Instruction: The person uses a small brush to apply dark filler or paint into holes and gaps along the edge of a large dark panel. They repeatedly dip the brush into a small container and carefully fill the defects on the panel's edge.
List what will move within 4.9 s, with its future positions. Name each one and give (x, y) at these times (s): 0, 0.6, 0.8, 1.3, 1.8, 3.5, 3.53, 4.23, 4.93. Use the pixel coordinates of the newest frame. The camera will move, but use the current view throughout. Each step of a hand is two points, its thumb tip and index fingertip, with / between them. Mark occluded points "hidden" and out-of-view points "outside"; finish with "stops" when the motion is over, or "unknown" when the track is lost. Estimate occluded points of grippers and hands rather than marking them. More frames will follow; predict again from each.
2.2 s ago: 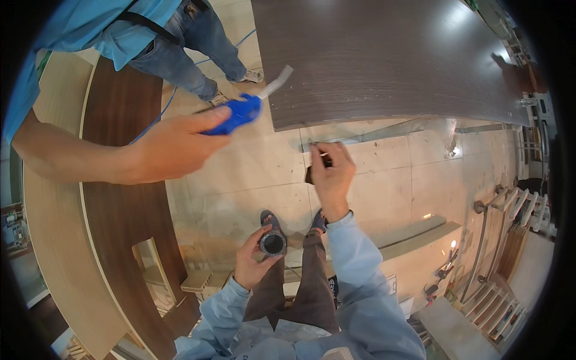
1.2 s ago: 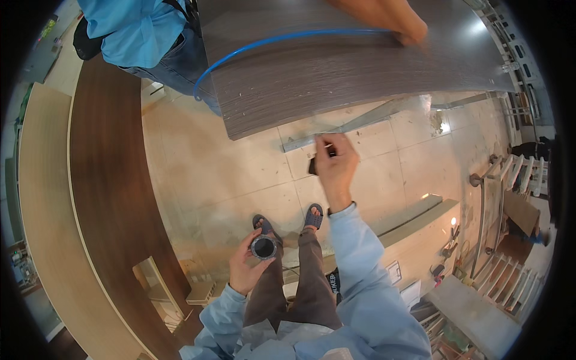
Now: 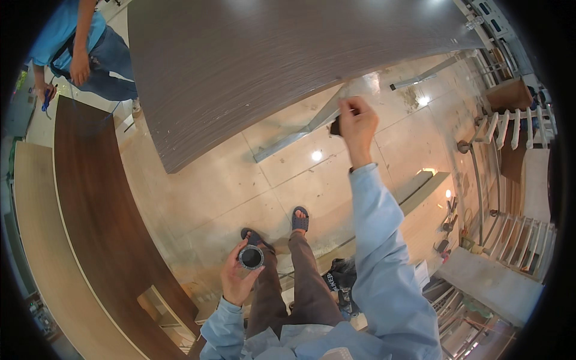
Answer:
small jar of dark paint: (250, 257) (274, 248) (276, 246) (279, 243) (286, 241) (207, 268) (208, 269) (210, 265) (199, 271)
small thin paintbrush: (342, 99) (318, 107) (333, 100) (316, 108) (345, 96) (216, 170) (216, 168) (196, 184) (297, 60)
dark brown rag: (337, 127) (324, 140) (333, 132) (326, 142) (346, 126) (232, 202) (232, 202) (213, 212) (297, 89)
left hand: (263, 269)/(243, 242) (285, 258)/(267, 232) (288, 257)/(269, 230) (291, 253)/(273, 226) (297, 250)/(279, 222) (217, 279)/(196, 255) (218, 278)/(198, 255) (221, 276)/(199, 251) (210, 279)/(191, 257)
right hand: (339, 100)/(341, 101) (326, 109)/(328, 109) (329, 109)/(330, 109) (328, 109)/(330, 109) (344, 100)/(345, 100) (220, 174)/(218, 170) (220, 173)/(219, 170) (200, 189)/(199, 185) (297, 65)/(304, 62)

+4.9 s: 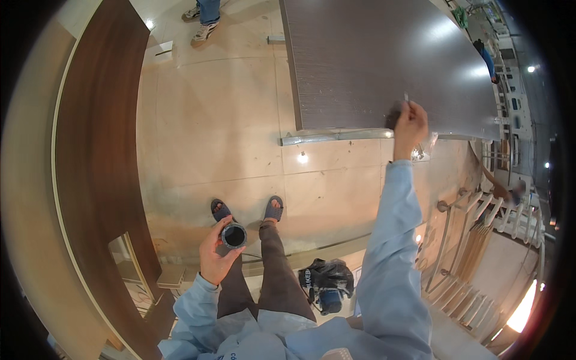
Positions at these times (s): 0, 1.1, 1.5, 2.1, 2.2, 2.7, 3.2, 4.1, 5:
small jar of dark paint: (232, 237) (226, 222) (246, 221) (252, 227) (247, 228) (242, 228) (247, 227) (265, 224) (281, 221)
small thin paintbrush: (406, 99) (325, 95) (455, 131) (320, 128) (291, 141) (316, 149) (336, 151) (376, 145) (410, 141)
dark brown rag: (393, 117) (322, 122) (437, 141) (311, 146) (286, 174) (307, 183) (322, 180) (362, 171) (397, 165)
left hand: (243, 249)/(227, 219) (234, 237)/(222, 205) (256, 237)/(242, 203) (260, 242)/(249, 208) (255, 242)/(243, 209) (251, 241)/(241, 209) (255, 241)/(244, 208) (273, 240)/(266, 204) (287, 237)/(283, 203)
right hand: (405, 103)/(408, 103) (329, 104)/(333, 99) (450, 133)/(451, 134) (321, 132)/(327, 135) (298, 146)/(305, 145) (317, 158)/(321, 155) (335, 155)/(338, 154) (377, 150)/(379, 150) (409, 147)/(410, 147)

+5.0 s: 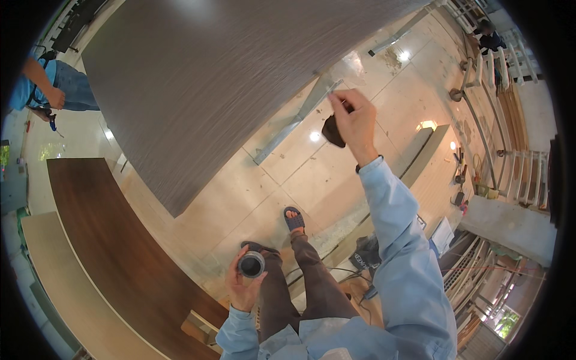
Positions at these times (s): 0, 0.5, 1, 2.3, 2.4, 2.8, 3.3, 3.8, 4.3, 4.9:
small jar of dark paint: (251, 265) (252, 270) (242, 279) (215, 291) (209, 293) (169, 299) (146, 277) (93, 225) (67, 159) (57, 118)
small thin paintbrush: (328, 90) (261, 182) (213, 202) (159, 229) (156, 231) (175, 266) (148, 229) (80, 182) (81, 128) (70, 92)
dark brown rag: (333, 130) (290, 207) (241, 235) hidden hidden (212, 295) (182, 264) (92, 198) (84, 141) (71, 101)
left hand: (267, 274)/(242, 250) (267, 279)/(242, 256) (253, 288)/(228, 268) (230, 298)/(208, 279) (222, 299)/(201, 282) (180, 303)/(167, 287) (160, 285)/(136, 265) (102, 237)/(88, 210) (70, 174)/(67, 144) (57, 131)/(59, 107)
right hand: (331, 98)/(334, 96) (271, 185)/(274, 182) (221, 209)/(221, 207) (181, 210)/(164, 206) (171, 238)/(159, 235) (179, 274)/(180, 267) (153, 236)/(154, 238) (83, 185)/(85, 189) (83, 129)/(83, 135) (69, 96)/(70, 101)

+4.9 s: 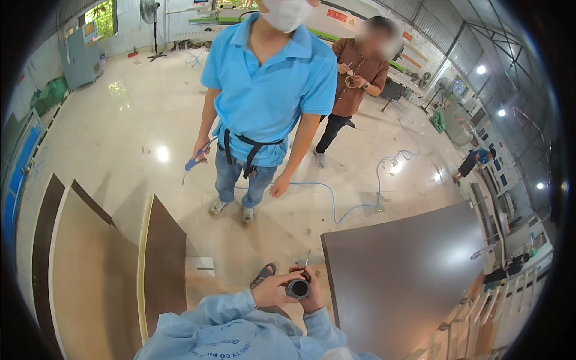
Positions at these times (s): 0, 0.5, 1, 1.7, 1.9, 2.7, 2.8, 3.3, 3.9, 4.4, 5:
small jar of dark paint: (298, 288) (309, 237) (302, 209) (276, 229) (277, 236) (318, 300) (326, 304) (344, 308) (350, 343) outside (368, 347)
small thin paintbrush: (306, 262) (322, 215) (330, 218) (323, 251) (320, 262) (347, 341) (349, 346) (355, 347) outside outside outside
dark brown rag: (305, 275) (320, 233) (329, 236) (313, 271) (310, 280) (325, 355) (327, 358) (333, 359) outside outside outside
left hand: (296, 303)/(303, 277) (309, 249)/(314, 225) (303, 223)/(306, 202) (273, 240)/(284, 221) (274, 248)/(284, 229) (311, 314)/(327, 293) (317, 316)/(335, 298) (332, 320)/(353, 305) (337, 352)/(362, 342) outside (357, 351)/(374, 349)
right hand: (306, 268)/(299, 268) (324, 216)/(321, 218) (335, 217)/(332, 218) (319, 255)/(319, 257) (321, 264)/(317, 267) (341, 345)/(337, 345) (344, 349)/(340, 348) (351, 350)/(349, 348) outside outside outside

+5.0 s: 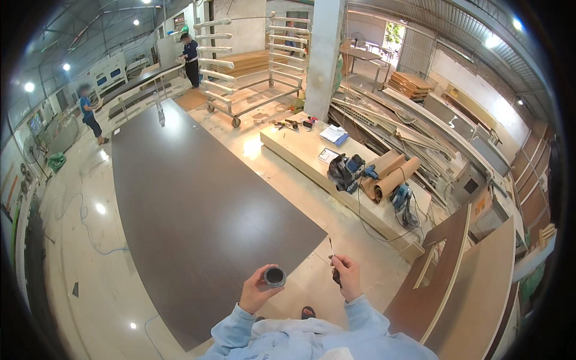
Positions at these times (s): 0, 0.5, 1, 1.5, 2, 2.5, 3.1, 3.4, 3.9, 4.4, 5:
small jar of dark paint: (274, 276) (267, 274) (265, 272) (267, 271) (274, 269) (275, 268) (273, 272) (269, 273) (265, 270) (272, 263) (271, 263)
small thin paintbrush: (333, 252) (327, 251) (326, 250) (328, 248) (335, 246) (336, 244) (335, 246) (334, 249) (335, 247) (287, 264) (287, 260)
left hand: (283, 288)/(274, 265) (276, 286)/(268, 264) (273, 283)/(265, 262) (275, 284)/(266, 260) (283, 281)/(275, 258) (284, 280)/(275, 257) (283, 283)/(272, 260) (279, 286)/(269, 262) (275, 282)/(263, 257) (276, 273)/(266, 250) (277, 275)/(267, 251)
right hand: (333, 258)/(330, 259) (329, 258)/(326, 259) (327, 256)/(323, 257) (330, 253)/(327, 253) (337, 251)/(334, 250) (337, 249)/(334, 250) (336, 254)/(333, 253) (335, 257)/(332, 257) (339, 253)/(339, 253) (297, 265)/(297, 263) (293, 260)/(293, 258)

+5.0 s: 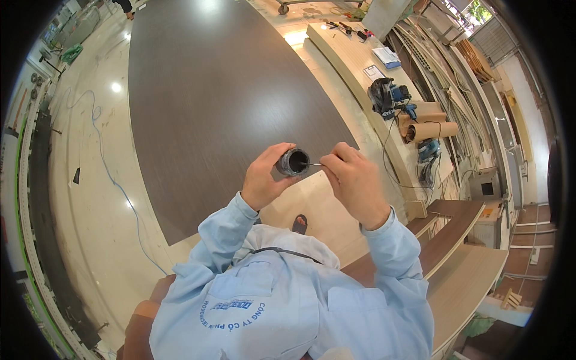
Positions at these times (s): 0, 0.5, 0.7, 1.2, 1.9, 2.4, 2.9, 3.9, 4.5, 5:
small thin paintbrush: (317, 165) (325, 161) (324, 158) (326, 157) (323, 154) (322, 153) (327, 148) (329, 154) stops
left hand: (296, 178)/(294, 146) (301, 178)/(297, 145) (302, 179)/(297, 146) (301, 177)/(293, 143) (304, 171)/(296, 139) (305, 167)/(296, 136) (303, 171)/(294, 138) (303, 173)/(295, 139) (303, 175)/(295, 141) (306, 177)/(298, 143)
right hand: (324, 167)/(325, 165) (338, 163)/(340, 159) (339, 163)/(340, 159) (345, 161)/(339, 157) (343, 155)/(338, 154) (337, 155)/(338, 153) (342, 150)/(339, 146) (342, 156)/(343, 154) (346, 156)/(345, 153) (347, 160)/(346, 157)

